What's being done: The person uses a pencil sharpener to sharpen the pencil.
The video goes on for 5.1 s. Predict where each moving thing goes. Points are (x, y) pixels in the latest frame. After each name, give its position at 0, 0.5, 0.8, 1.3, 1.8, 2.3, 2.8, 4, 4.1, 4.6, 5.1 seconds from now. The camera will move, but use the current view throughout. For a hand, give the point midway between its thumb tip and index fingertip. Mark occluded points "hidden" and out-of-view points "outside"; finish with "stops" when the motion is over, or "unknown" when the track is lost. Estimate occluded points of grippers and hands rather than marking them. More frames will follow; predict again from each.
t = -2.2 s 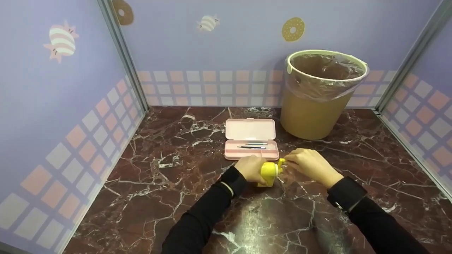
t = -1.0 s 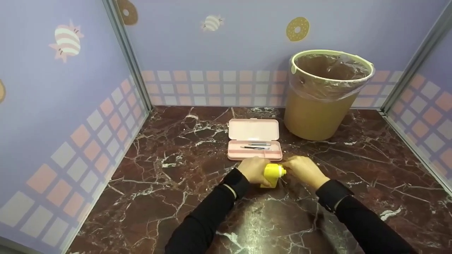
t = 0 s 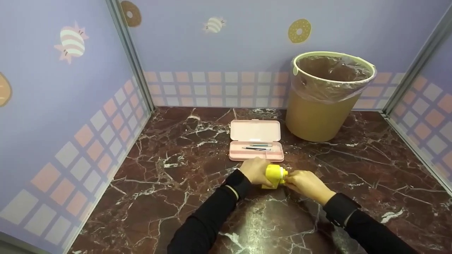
right hand: (282, 182) (284, 187) (285, 188) (287, 183) (289, 173) (288, 164) (286, 158) (289, 162) (289, 164) (284, 162) (284, 165)

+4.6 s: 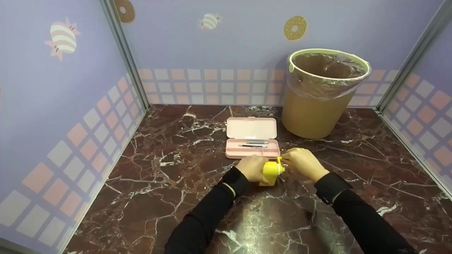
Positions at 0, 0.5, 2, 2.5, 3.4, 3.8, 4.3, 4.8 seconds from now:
right hand: (281, 159) (280, 162) (281, 183) (282, 185) (287, 163) (285, 157) (283, 158) (282, 163)

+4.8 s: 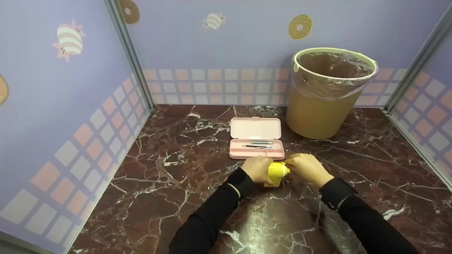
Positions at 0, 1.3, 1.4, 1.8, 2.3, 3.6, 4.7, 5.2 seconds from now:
right hand: (286, 164) (284, 180) (284, 181) (286, 185) (287, 186) (292, 162) (288, 167) (287, 174)

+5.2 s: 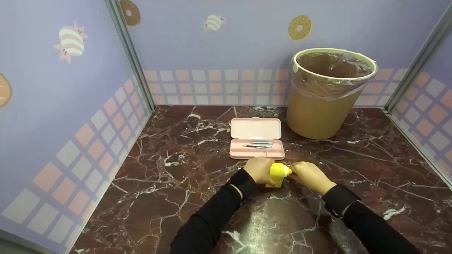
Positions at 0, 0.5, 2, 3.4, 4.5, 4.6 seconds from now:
right hand: (287, 174) (286, 180) (290, 187) (293, 163) (289, 161) (288, 162)

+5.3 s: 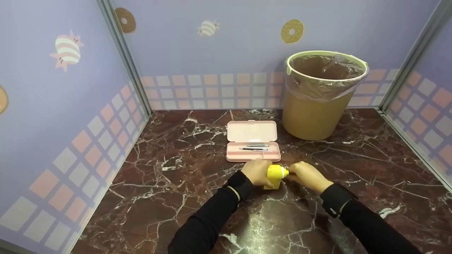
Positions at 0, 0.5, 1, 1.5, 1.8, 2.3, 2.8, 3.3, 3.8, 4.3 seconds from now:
right hand: (286, 175) (284, 181) (285, 186) (286, 188) (288, 187) (289, 182) (291, 174) (292, 169) (289, 159) (286, 159)

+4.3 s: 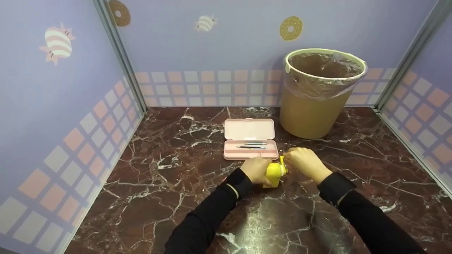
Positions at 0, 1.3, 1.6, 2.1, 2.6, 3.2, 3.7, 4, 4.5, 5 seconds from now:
right hand: (284, 158) (282, 176) (282, 180) (285, 185) (290, 176) (290, 168) (287, 159) (284, 160) (283, 167) (287, 185)

